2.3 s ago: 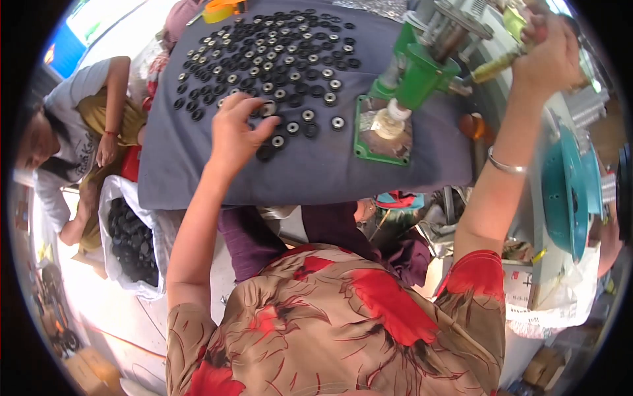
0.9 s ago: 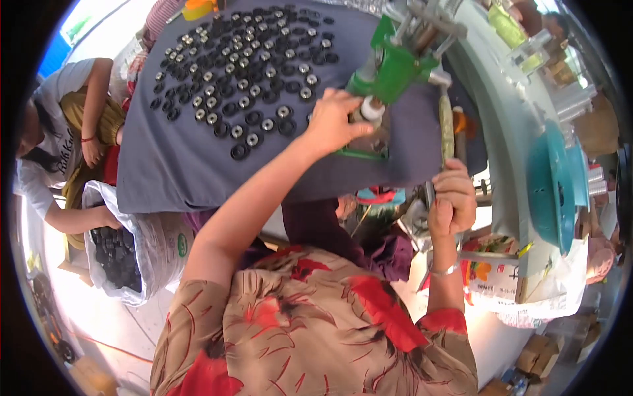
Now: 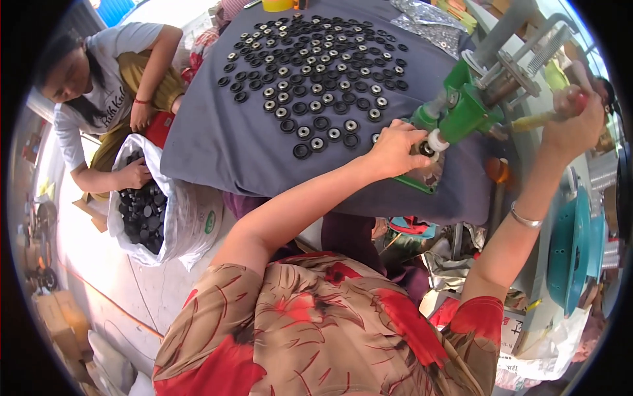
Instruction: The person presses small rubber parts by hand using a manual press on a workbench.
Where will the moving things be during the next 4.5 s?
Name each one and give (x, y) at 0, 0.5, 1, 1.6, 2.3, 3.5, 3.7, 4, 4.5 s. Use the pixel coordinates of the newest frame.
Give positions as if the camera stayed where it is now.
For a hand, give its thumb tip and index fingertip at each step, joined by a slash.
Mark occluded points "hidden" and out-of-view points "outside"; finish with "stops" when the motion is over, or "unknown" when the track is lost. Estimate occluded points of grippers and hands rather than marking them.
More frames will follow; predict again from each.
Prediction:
press lever with red knob: (534, 122) (532, 121) (532, 119) (530, 116) (531, 120) (532, 123) (533, 138) (516, 160) (507, 172)
black rubber cap: (288, 126) (289, 125) (263, 127) (295, 124) (421, 141) hidden hidden hidden (419, 145)
left hand: (423, 162)/(426, 139) (288, 128)/(292, 117) (255, 121)/(257, 119) (293, 131)/(296, 116) (420, 152)/(421, 133) (424, 159)/(428, 114) (425, 157)/(426, 114) (426, 158)/(425, 109) (423, 161)/(420, 110)
right hand: (576, 88)/(574, 78) (582, 84)/(575, 78) (579, 86)/(575, 80) (581, 84)/(578, 72) (598, 88)/(585, 82) (582, 95)/(584, 88) (588, 134)/(583, 127) (545, 233)/(542, 214) (515, 227)/(508, 223)

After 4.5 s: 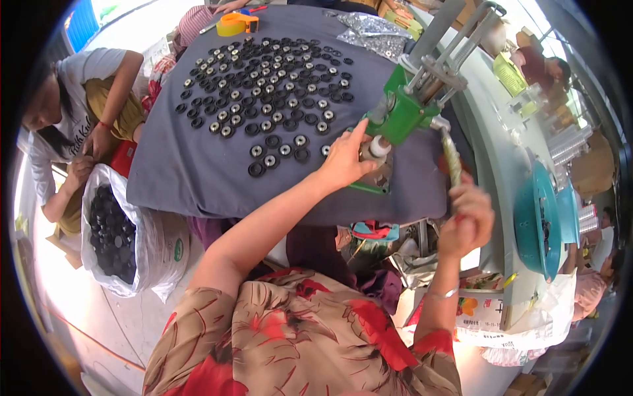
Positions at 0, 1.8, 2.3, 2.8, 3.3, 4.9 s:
press lever with red knob: (452, 160) hidden (478, 110) (483, 112) (469, 108) (480, 110)
black rubber part with metal insert: (215, 127) (215, 127) (215, 127) (213, 136) (366, 153) (372, 154)
left hand: (373, 166)/(366, 119) (117, 212)/(108, 206) (199, 129)/(204, 119) (215, 143)/(215, 121) (362, 159)/(372, 121) (361, 165)/(356, 118)

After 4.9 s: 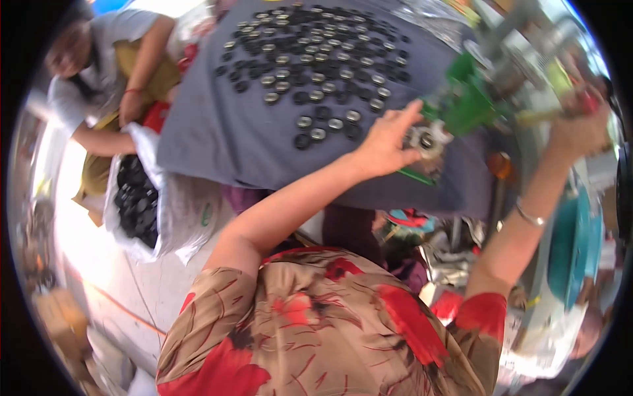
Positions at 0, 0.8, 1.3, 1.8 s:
black rubber cap: (240, 87) hidden hidden (230, 116)
left hand: (410, 149)/(412, 99) (238, 87)/(233, 88) (232, 105)/(234, 103) (227, 125)/(229, 111)
right hand: (576, 94)/(583, 84) (572, 91)/(570, 89) (594, 89)/(580, 75) (584, 95)/(577, 90)

